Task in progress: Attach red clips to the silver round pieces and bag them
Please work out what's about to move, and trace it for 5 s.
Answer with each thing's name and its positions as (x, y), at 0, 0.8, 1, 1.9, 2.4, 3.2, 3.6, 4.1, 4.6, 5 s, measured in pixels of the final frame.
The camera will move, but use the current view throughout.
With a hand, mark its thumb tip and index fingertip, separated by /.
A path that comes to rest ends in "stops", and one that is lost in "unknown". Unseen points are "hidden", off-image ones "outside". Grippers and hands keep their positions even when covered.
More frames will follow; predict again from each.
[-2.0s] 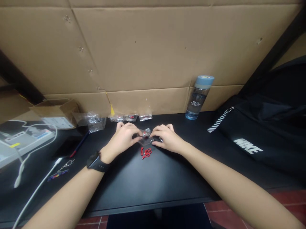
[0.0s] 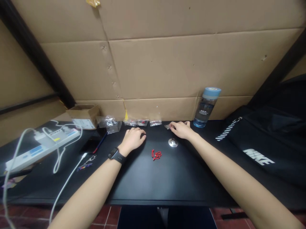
silver round piece: (173, 142) (173, 142) (172, 143) (168, 138) (166, 142) stops
red loop clip: (153, 153) (153, 153) (153, 155) (165, 139) hidden hidden (165, 143) stops
left hand: (145, 136)/(145, 135) (155, 150)/(161, 152) (153, 156)/(156, 156) (165, 141)/(166, 141) stops
right hand: (172, 128)/(170, 128) (177, 147)/(170, 137) (174, 148)/(168, 137) (172, 143)/(171, 132) (169, 147)/(170, 135) (167, 149)/(169, 138) (168, 143)/(171, 136) (168, 142)/(168, 137) (168, 145)/(169, 137) (167, 147)/(170, 138)

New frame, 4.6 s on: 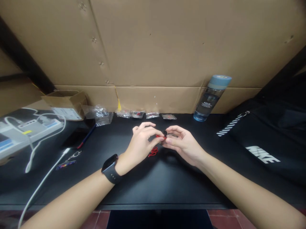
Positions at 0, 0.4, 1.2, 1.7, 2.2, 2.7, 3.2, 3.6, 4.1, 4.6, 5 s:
silver round piece: (164, 137) (163, 137) (164, 135) (166, 137) (164, 137) (166, 143) (151, 135) (154, 136) stops
red loop clip: (162, 137) (164, 138) (165, 132) (161, 136) (167, 134) (166, 139) (150, 131) hidden hidden hidden hidden
red loop clip: hidden hidden hidden hidden hidden hidden (153, 149) (153, 149) (153, 146) (160, 137) (164, 135)
left hand: (162, 137)/(163, 138) (161, 137)/(163, 138) (166, 139)/(162, 130) (166, 144)/(169, 131) (163, 144)/(167, 132) (164, 140)/(165, 140) (150, 131)/(151, 132) (157, 145)/(154, 146) (153, 145)/(153, 145) (156, 136)/(157, 137) (162, 134)/(163, 135)
right hand: (167, 141)/(169, 131) (165, 144)/(169, 133) (164, 147)/(167, 136) (167, 137)/(166, 138) (171, 135)/(171, 137) (168, 138)/(168, 139) (175, 146)/(169, 137) (174, 142)/(170, 136) (175, 140)/(171, 133) (171, 142)/(170, 128) (170, 142)/(170, 127)

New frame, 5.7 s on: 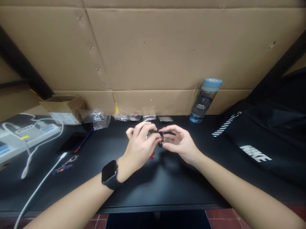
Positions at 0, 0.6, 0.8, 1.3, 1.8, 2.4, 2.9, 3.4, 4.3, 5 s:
silver round piece: (149, 138) (149, 138) (149, 138) (149, 138) (149, 138) (149, 137) (153, 133) (157, 136) (158, 134) (160, 137)
silver round piece: (161, 138) (161, 136) (160, 137) (162, 139) (160, 144) (161, 148) (159, 144) (159, 137) (159, 135) (160, 138)
red loop clip: hidden hidden hidden hidden hidden hidden (150, 132) (152, 132) (156, 132) (156, 136)
red loop clip: (160, 139) (158, 137) (157, 137) (158, 136) (163, 141) (163, 145) (163, 142) (162, 134) (163, 134) (164, 135)
left hand: (158, 137)/(158, 138) (163, 142)/(156, 125) (162, 143)/(157, 125) (163, 147)/(165, 135) (155, 147)/(160, 135) (148, 136)/(151, 139) (152, 132)/(152, 134) (158, 135)/(161, 134) (160, 141)/(158, 128) (161, 146)/(157, 129)
right hand: (163, 147)/(164, 132) (163, 146)/(164, 136) (163, 144)/(163, 134) (165, 138)/(163, 139) (168, 140)/(168, 142) (163, 147)/(161, 143) (161, 142)/(162, 143) (164, 137)/(160, 138) (162, 137)/(159, 130) (161, 144)/(158, 132)

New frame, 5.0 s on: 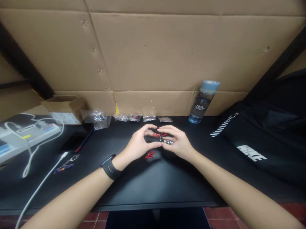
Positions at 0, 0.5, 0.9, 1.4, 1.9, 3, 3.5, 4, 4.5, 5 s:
silver round piece: (160, 137) (162, 135) (161, 137) (165, 135) (162, 138) (159, 141) (158, 144) (155, 145) (157, 147) (155, 146)
silver round piece: (161, 137) (162, 135) (162, 137) (165, 135) (162, 138) (160, 141) (159, 144) (155, 145) (157, 147) (155, 145)
red loop clip: (164, 135) (166, 135) (165, 136) (167, 133) (162, 136) (157, 138) (157, 141) (154, 142) stops
crinkled clear plastic bag: (102, 123) (104, 120) (109, 123) (155, 136) (151, 137) stops
left hand: (161, 145)/(157, 130) (104, 122)/(106, 114) (113, 130)/(112, 127) (147, 147)/(155, 142) (147, 147)/(156, 141) (148, 147)/(157, 140) (146, 148)/(156, 144) stops
right hand: (161, 144)/(158, 132) (164, 143)/(159, 131) (164, 144)/(159, 133) (165, 141)/(161, 130) (163, 142)/(160, 138) (159, 146)/(156, 140) (162, 146)/(157, 140) (157, 149)/(155, 140) (162, 148)/(158, 141) (160, 145)/(158, 138)

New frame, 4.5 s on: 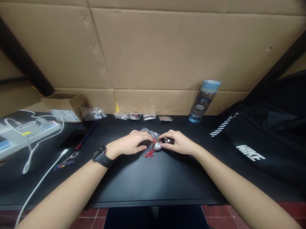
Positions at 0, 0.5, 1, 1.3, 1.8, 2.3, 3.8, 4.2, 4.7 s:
silver round piece: (157, 146) (155, 144) (155, 142) (154, 141) (156, 137) (156, 136) (156, 130) hidden hidden
silver round piece: (157, 145) (155, 143) (155, 141) (154, 140) (156, 136) (156, 136) (156, 129) hidden hidden
red loop clip: (154, 141) (154, 140) (154, 138) (154, 138) (154, 135) (157, 134) hidden hidden hidden
crinkled clear plastic bag: (150, 137) (150, 136) (150, 133) (151, 133) (150, 131) (152, 130) (156, 133) (154, 133) (154, 131)
left hand: (146, 147)/(156, 143) (146, 147)/(156, 142) (147, 146)/(155, 141) (148, 144)/(151, 142) (150, 147)/(158, 145) (149, 148)/(156, 144) (143, 150)/(162, 146) (143, 140)/(151, 141) (147, 134)/(149, 129)
right hand: (161, 146)/(158, 139) (159, 143)/(158, 137) (159, 143)/(158, 135) (158, 144)/(158, 136) (159, 141)/(158, 135) (158, 139)/(159, 135) (159, 133)/(161, 129) (165, 132)/(160, 130) (160, 135)/(159, 136)

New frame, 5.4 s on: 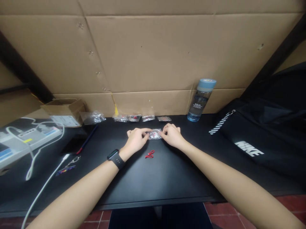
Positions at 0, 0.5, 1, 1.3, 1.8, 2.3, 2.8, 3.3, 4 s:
crinkled clear plastic bag: (155, 134) (154, 134) (154, 133) (153, 132) (154, 132) (153, 130) (154, 132) (165, 120) (166, 116)
left hand: (148, 134)/(152, 132) (145, 135)/(152, 132) (150, 137)/(152, 133) (151, 134)/(151, 135) (153, 137)/(151, 131) (151, 135)/(147, 124) (152, 136)/(148, 124) (147, 137)/(150, 133) (146, 138)/(150, 136)
right hand: (159, 132)/(164, 138) (166, 135)/(154, 132) (156, 139)/(154, 131) (157, 134)/(155, 132) (157, 137)/(154, 128) (155, 140)/(155, 127) (156, 138)/(154, 129) (169, 124)/(166, 118) (165, 119)/(162, 115)

